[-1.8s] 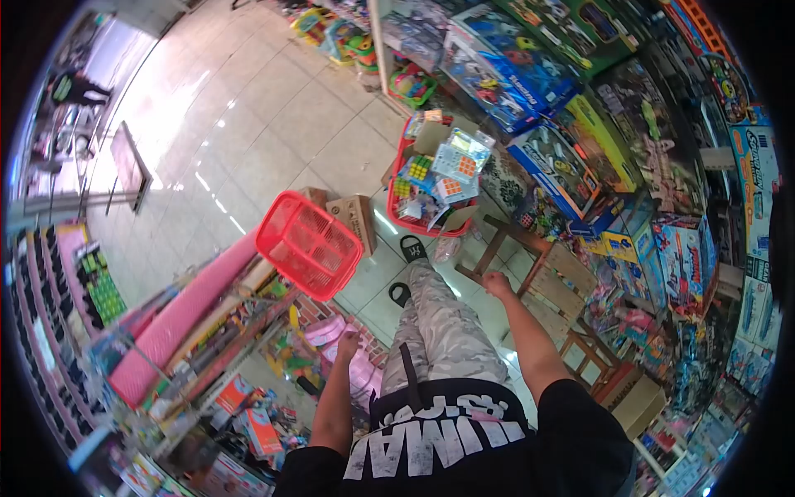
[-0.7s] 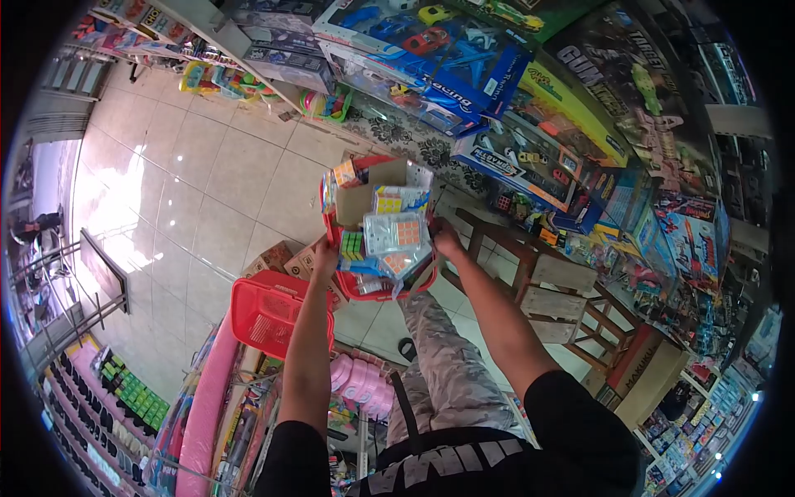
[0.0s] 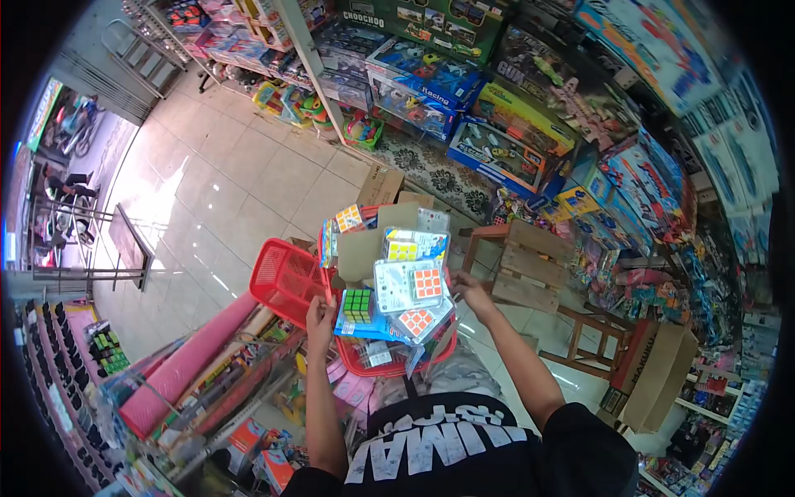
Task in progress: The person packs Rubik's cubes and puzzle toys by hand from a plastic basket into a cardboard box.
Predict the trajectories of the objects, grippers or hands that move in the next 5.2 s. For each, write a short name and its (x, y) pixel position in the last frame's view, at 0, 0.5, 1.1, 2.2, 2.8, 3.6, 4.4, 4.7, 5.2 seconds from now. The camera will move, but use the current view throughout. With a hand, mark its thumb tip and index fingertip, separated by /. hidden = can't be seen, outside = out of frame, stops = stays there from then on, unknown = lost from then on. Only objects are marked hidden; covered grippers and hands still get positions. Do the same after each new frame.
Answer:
red plastic basket of puzzle cubes: (391, 296) (462, 323) (547, 287) (556, 273) stops
blue Magic pack with white-faced cube: hidden hidden (562, 346) (579, 337) (512, 285) (541, 335) (590, 407) (603, 411) (644, 390)
blue Magic pack with blue-faced cube: hidden hidden hidden hidden hidden (613, 381) (594, 431) (600, 434) (637, 413)
left hand: (334, 300)/(330, 309) (404, 320)/(399, 326) (523, 254)/(511, 258) (580, 326)/(570, 328) (541, 295)/(537, 283) (565, 336)/(560, 329) (602, 430)/(604, 406) (613, 428)/(614, 412) (648, 410)/(648, 396)
right hand: (453, 289)/(448, 281) (531, 328)/(528, 323) (599, 309)/(595, 303) (624, 342)/(621, 340) (557, 353)/(566, 344) (628, 394)/(627, 384) (616, 431)/(619, 421) (624, 433)/(628, 428) (641, 429)/(637, 421)

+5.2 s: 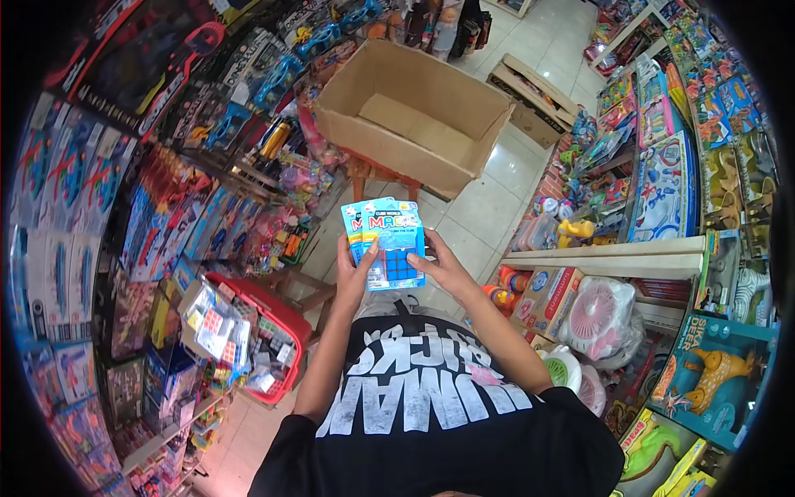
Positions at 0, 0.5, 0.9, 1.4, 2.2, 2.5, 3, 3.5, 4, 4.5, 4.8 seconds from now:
blue Magic pack with white-faced cube: (356, 236) (377, 156) (393, 94) (415, 152) (432, 174) (430, 181) (443, 159) stops
blue Magic pack with blue-faced cube: (394, 245) (413, 159) (445, 75) (440, 128) (447, 158) (447, 153) stops
left hand: (376, 245)/(364, 232) (394, 170)/(378, 161) (404, 108)/(385, 108) (422, 145)/(395, 161) (438, 179)/(410, 173) (447, 188)/(430, 189) (385, 145)/(377, 144) (472, 299)/(474, 304) (442, 320)/(445, 319) (452, 367)/(455, 364) (393, 380)/(391, 377)
right hand: (410, 257)/(416, 233) (426, 175)/(429, 165) (461, 81)/(462, 74) (438, 129)/(438, 123) (455, 160)/(451, 155) (460, 150)/(452, 150) (451, 52)/(447, 52) (486, 166)/(490, 167) (476, 202)/(482, 199) (407, 249)/(406, 246) (312, 339)/(307, 339)

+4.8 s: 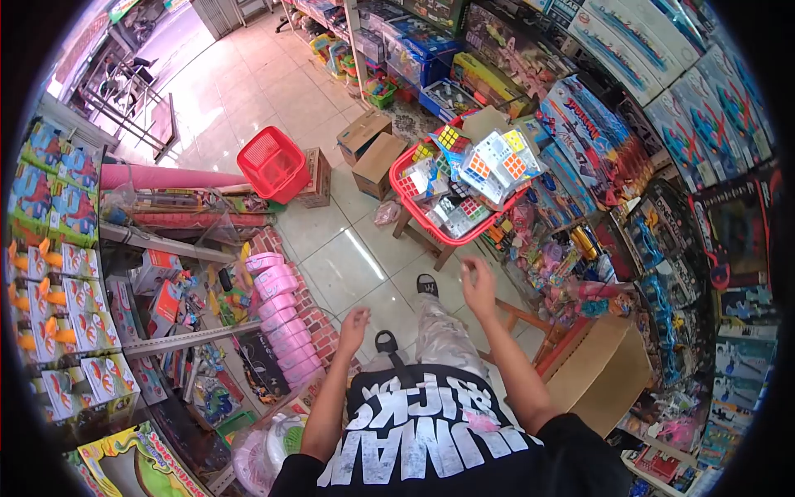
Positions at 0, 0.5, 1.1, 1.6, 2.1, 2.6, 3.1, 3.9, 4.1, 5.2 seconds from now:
clear pack with blue-faced cube: hidden (451, 207) (418, 238) (392, 251) (417, 321) (457, 377) (525, 406) (580, 425) (580, 400) (539, 377)
clear pack with red-faced cube: hidden hidden hidden (435, 178) (448, 345) (479, 418) (530, 452) (594, 453) (594, 424) (556, 401)
left hand: (366, 314)/(367, 310) (440, 229)/(429, 209) (427, 244)/(413, 237) (392, 252)/(386, 248) (416, 330)/(418, 313) (460, 399)/(464, 380) (520, 424)/(524, 410) (583, 436)/(579, 424) (580, 411)/(576, 398) (537, 383)/(542, 370)
right hand: (466, 268)/(466, 262) (455, 223)/(455, 219) (433, 173)/(440, 164) (449, 187)/(452, 183) (457, 310)/(453, 312) (499, 395)/(493, 392) (531, 454)/(536, 436) (588, 453)/(588, 442) (589, 422)/(588, 415) (550, 405)/(556, 405)

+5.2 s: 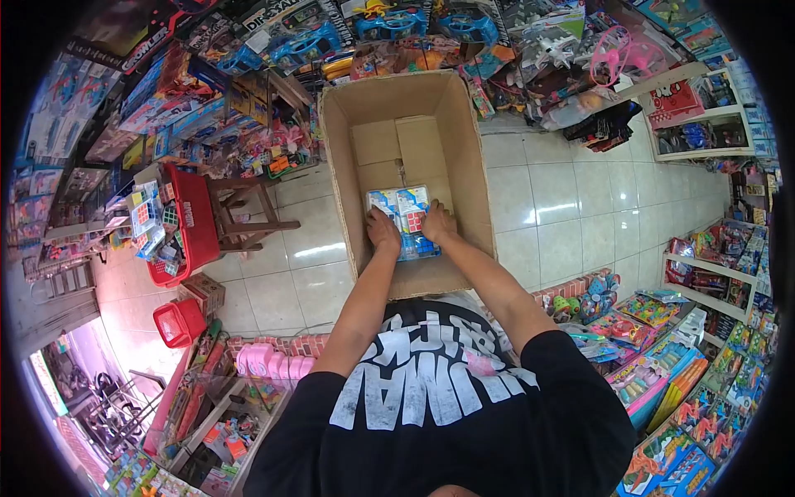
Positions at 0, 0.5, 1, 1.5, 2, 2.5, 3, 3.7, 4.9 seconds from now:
white Magic Cube pack, red and orange cube: (142, 216) (142, 216) (142, 216) (142, 216) (142, 216) (142, 216) (142, 216) (141, 218) (121, 260)
left hand: (385, 218)/(372, 207) (383, 203)/(378, 190) (359, 278)/(368, 269) (359, 274)/(367, 268) (337, 350)/(338, 353) (303, 365)/(308, 363) (295, 368)/(301, 369) (132, 266)/(132, 260) (123, 264)/(131, 257)
right hand: (422, 217)/(434, 207) (455, 184)/(453, 175) (468, 229)/(461, 224) (475, 229)/(466, 224) (442, 285)/(449, 290) (341, 285)/(348, 281) (314, 273)/(323, 270) (151, 206)/(165, 202) (134, 268)/(137, 262)

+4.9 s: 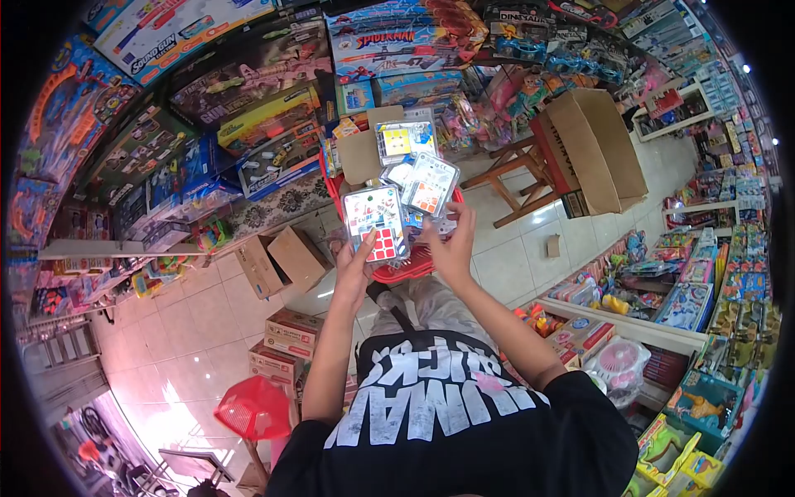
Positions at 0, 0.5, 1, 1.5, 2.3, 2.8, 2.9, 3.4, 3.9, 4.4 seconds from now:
white Magic Cube pack, red and orange cube: (375, 225) (405, 231) (533, 255) (594, 271) (625, 204) (626, 166) (624, 155) (574, 133) (549, 149) (553, 149)
white Magic Cube pack, red and orange cube: (430, 185) (456, 194) (578, 268) (616, 290) (639, 224) (640, 178) (637, 167) (587, 135) (569, 146) (567, 148)
left hand: (369, 236)/(374, 227) (398, 241)/(396, 231) (532, 264)/(523, 254) (593, 280)/(585, 273) (626, 213)/(619, 207) (630, 172)/(621, 166) (629, 162)/(618, 157) (581, 139)/(564, 131) (554, 152)/(540, 146) (557, 153)/(551, 149)
right hand: (423, 231)/(435, 219) (458, 212)/(451, 215) (563, 279)/(583, 265) (615, 299)/(616, 286) (636, 229)/(636, 239) (639, 183)/(638, 189) (636, 173)/(636, 177) (586, 142)/(590, 139) (570, 150)/(570, 145) (570, 153)/(569, 147)

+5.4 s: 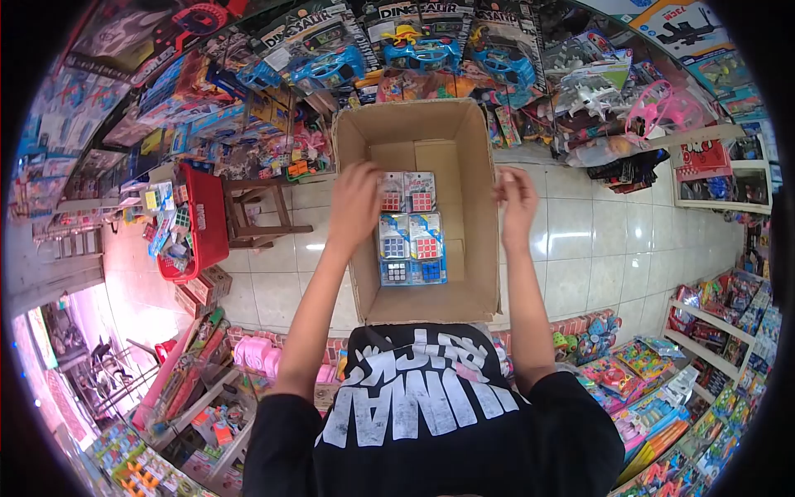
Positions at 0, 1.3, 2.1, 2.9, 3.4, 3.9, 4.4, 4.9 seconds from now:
clear pack with yellow-faced cube: (158, 198) (158, 198) (158, 198) (158, 197) (140, 211) (137, 238) (137, 234) (144, 233)
clear pack with green-faced cube: (163, 219) (163, 219) (163, 219) (163, 219) (164, 217) (164, 214) (191, 206) (157, 219)
left hand: (381, 190)/(380, 178) (314, 362)/(317, 361) (285, 372)/(289, 370) (129, 239)/(132, 231) (131, 222)/(145, 220) (122, 242)/(132, 236) (127, 245)/(133, 233) (130, 244)/(138, 233)
right hand: (504, 176)/(498, 171) (367, 295)/(371, 292) (311, 273)/(317, 267) (160, 214)/(157, 201) (139, 227)/(130, 211) (147, 242)/(152, 238) (172, 226)/(181, 230) (141, 247)/(145, 251)

